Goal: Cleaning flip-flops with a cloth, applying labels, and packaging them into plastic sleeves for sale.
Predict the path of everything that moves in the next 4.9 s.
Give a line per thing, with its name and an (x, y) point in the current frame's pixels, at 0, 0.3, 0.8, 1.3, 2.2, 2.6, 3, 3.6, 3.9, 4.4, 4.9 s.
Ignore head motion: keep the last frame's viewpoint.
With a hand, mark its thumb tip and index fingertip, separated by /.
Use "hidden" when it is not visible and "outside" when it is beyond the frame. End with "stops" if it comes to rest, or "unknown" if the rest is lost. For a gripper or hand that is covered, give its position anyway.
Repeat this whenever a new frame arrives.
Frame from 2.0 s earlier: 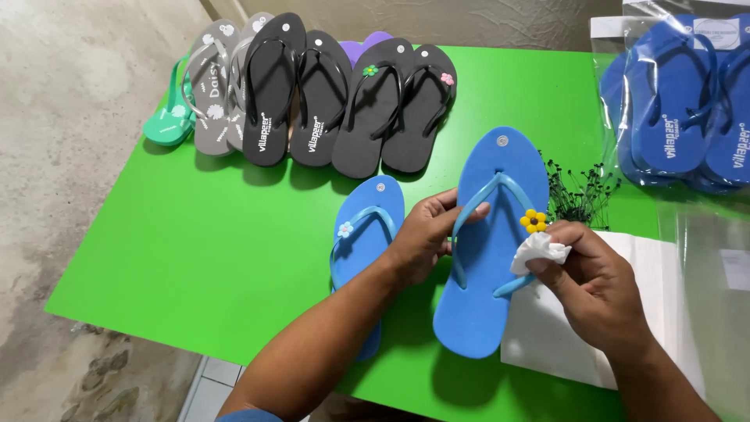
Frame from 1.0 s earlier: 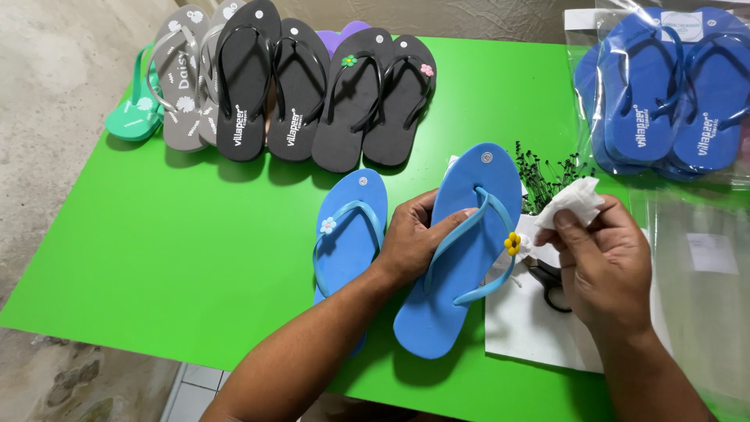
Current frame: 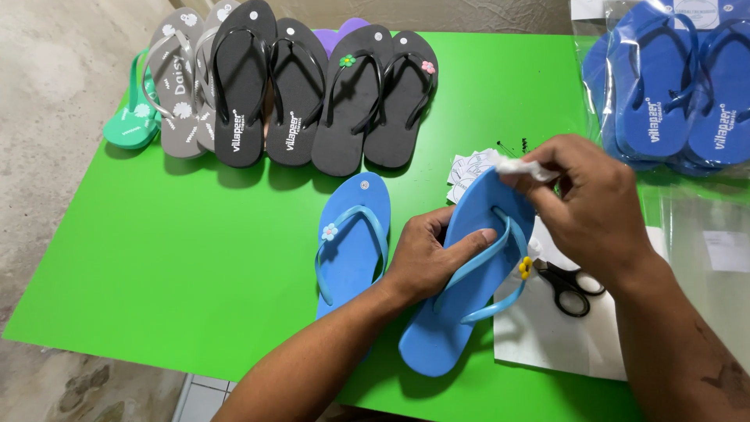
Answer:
blue flip-flop with yellow flower: (469, 270) (469, 273) (469, 257) (469, 257) (451, 238) (445, 234) (440, 223) (441, 219) (443, 217) (442, 218) (433, 210)
crumpled white wiping tissue: (524, 171) (490, 200) (521, 164) (514, 174) (534, 166) (497, 181) (488, 189) (443, 193) (455, 191) (455, 218) (448, 250)
left hand: (492, 233)/(490, 231) (492, 234)/(491, 231) (482, 223)/(482, 210) (482, 224)/(483, 209) (434, 189)/(446, 176) (416, 180)/(420, 171) (393, 181)/(426, 166) (408, 192)/(425, 175) (408, 195)/(419, 172) (410, 190)/(420, 166) (390, 183)/(398, 174)
right hand: (511, 174)/(523, 174) (479, 212)/(492, 201) (507, 170)/(540, 178) (499, 185)/(523, 195) (525, 174)/(543, 166) (492, 192)/(504, 182) (481, 199)/(497, 185) (454, 209)/(443, 205) (466, 206)/(461, 192) (453, 227)/(446, 221) (444, 266)/(449, 261)

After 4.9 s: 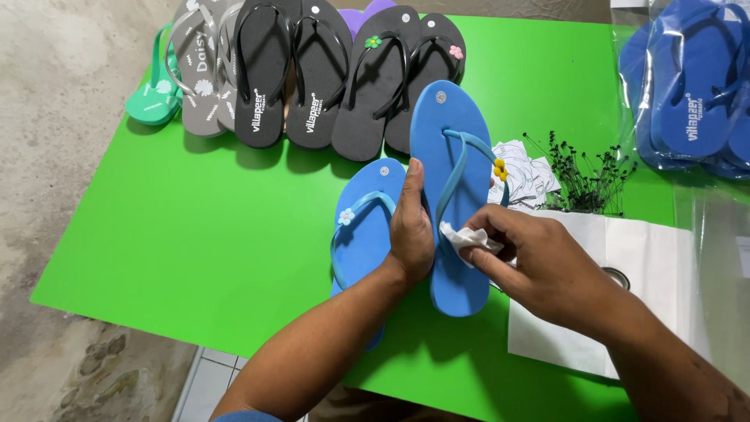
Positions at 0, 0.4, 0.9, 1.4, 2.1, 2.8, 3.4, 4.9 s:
blue flip-flop with yellow flower: (454, 199) (443, 190) (440, 190) (438, 189) (449, 199) (458, 207) (481, 230) (470, 230)
crumpled white wiping tissue: (469, 240) (455, 304) (457, 322) (468, 291) (540, 184) (512, 186) (543, 168) (515, 194)
left hand: (412, 169)/(418, 161) (396, 170)/(400, 159) (393, 160)/(411, 146) (392, 157)/(410, 146) (423, 165)/(437, 148) (453, 198)/(446, 152) (477, 221)/(476, 166) (448, 217)/(463, 231)
right hand: (464, 256)/(469, 251) (454, 317)/(451, 314) (465, 328)/(457, 329) (474, 302)/(464, 295) (533, 198)/(533, 184) (504, 195)/(514, 189) (528, 172)/(547, 168) (512, 204)/(522, 198)

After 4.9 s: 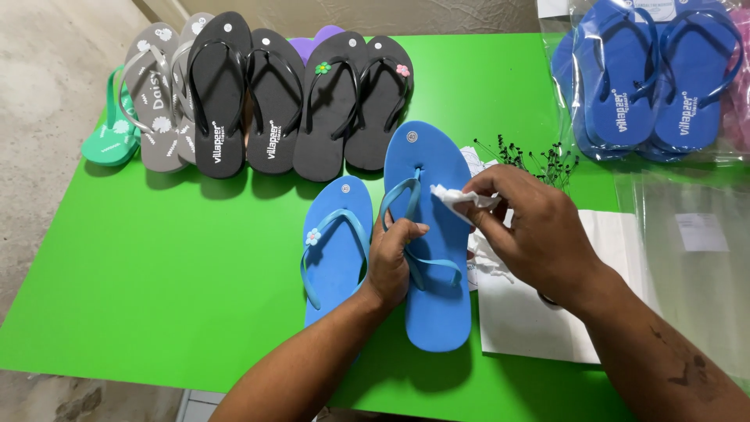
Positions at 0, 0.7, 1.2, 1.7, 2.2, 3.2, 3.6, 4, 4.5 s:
blue flip-flop with yellow flower: (431, 237) (429, 232) (427, 227) (429, 224) (427, 222) (397, 200) (393, 200) (415, 213) (453, 284)
crumpled white wiping tissue: (463, 199) (521, 156) (438, 209) (422, 204) (432, 200) (405, 277) (439, 246) (480, 281) (513, 178)
left hand: (409, 227)/(425, 239) (379, 186)/(446, 183) (388, 199)/(419, 180) (392, 198)/(419, 184) (396, 199)/(413, 175) (352, 177)/(362, 167) (353, 166)/(413, 164) (403, 185)/(407, 160) (467, 263)/(479, 254)
right hand: (461, 209)/(470, 202) (511, 160)/(525, 154) (434, 217)/(436, 198) (439, 204)/(428, 201) (439, 210)/(442, 201) (419, 283)/(406, 279) (451, 251)/(440, 242) (499, 296)/(475, 284) (530, 186)/(500, 179)

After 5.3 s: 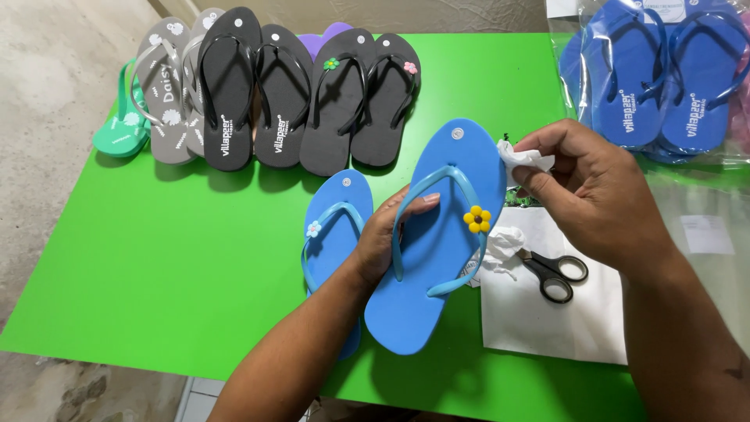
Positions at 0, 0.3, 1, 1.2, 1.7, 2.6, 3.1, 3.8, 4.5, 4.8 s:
blue flip-flop with yellow flower: (437, 237) (423, 221) (407, 208) (405, 207) (405, 207) (423, 213) (447, 216) (508, 181) (442, 238) (446, 248)
blue flip-flop with white flower: (335, 260) (335, 260) (335, 260) (335, 260) (335, 260) (335, 260) (335, 260) (335, 260) (390, 269) (348, 274)
crumpled white wiping tissue: (523, 162) (492, 183) (469, 245) (473, 254) (473, 282) (550, 185) hidden hidden (508, 191) (508, 191)
left hand: (435, 200)/(450, 183) (410, 181)/(419, 172) (376, 170)/(395, 161) (376, 169)/(394, 156) (375, 168)/(387, 155) (388, 176)/(406, 160) (406, 180)/(416, 152) (430, 223)/(377, 154) (393, 244)/(389, 209) (376, 266)/(311, 221)
right hand: (519, 172)/(517, 159) (491, 201)/(484, 181) (464, 254)/(460, 247) (472, 268)/(463, 255) (469, 294)/(474, 292) (560, 190)/(564, 165) (465, 247)/(484, 170) (520, 226)/(525, 202) (450, 289)/(450, 235) (467, 273)/(466, 228)

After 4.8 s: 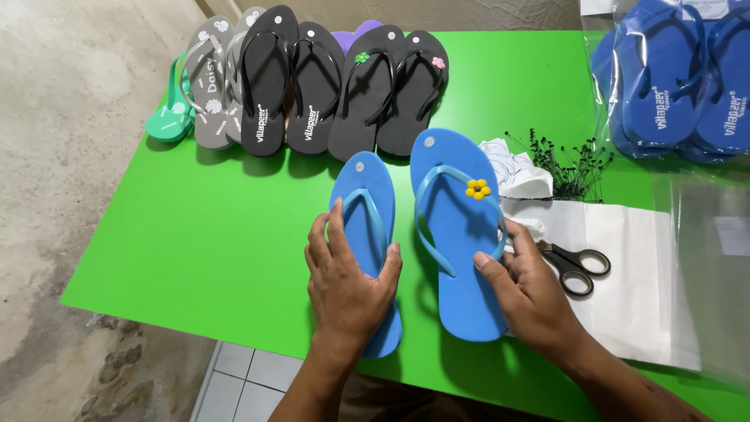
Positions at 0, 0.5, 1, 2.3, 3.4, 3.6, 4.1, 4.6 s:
blue flip-flop with yellow flower: (463, 234) (442, 258) (451, 250) (439, 251) stops
left hand: (394, 247)/(335, 202) (367, 193)/(341, 180) (359, 186)/(350, 195) (359, 186)/(349, 182) (354, 156)/(352, 164) (417, 142)/(412, 148) (556, 150)/(551, 152) (568, 145)/(558, 153)
right hand: (482, 257)/(483, 216) (455, 276)/(478, 224) (476, 269)/(483, 241) (459, 273)/(469, 224) (431, 294)/(438, 279) (431, 294)/(438, 284) (434, 299)/(446, 294) (434, 299)/(453, 297)

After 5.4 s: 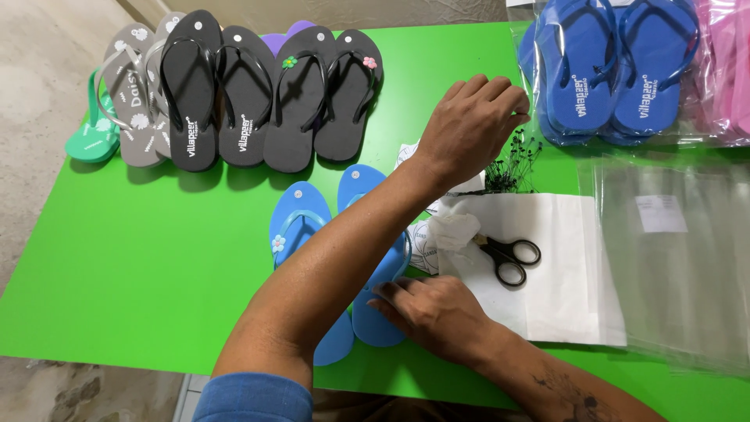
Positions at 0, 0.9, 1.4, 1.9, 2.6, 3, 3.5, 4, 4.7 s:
thin black tag fastener: hidden (413, 203) (393, 235) (373, 241) (347, 244) (349, 241) (350, 237) (359, 230) (362, 227)
left hand: (525, 114)/(516, 113) (401, 217)/(399, 218) (327, 219)/(317, 224) (333, 248)/(338, 238) (342, 248)/(339, 234) (342, 239)/(335, 236) (333, 233)/(334, 229) (350, 231)/(349, 200) (354, 228)/(355, 217)
right hand: (375, 306)/(385, 293) (415, 246)/(443, 212) (399, 242)/(398, 236) (384, 246)/(389, 244) (347, 239)/(350, 239) (351, 239)/(356, 238) (366, 240)/(365, 234) (370, 229)/(368, 221) (364, 228)/(368, 224)

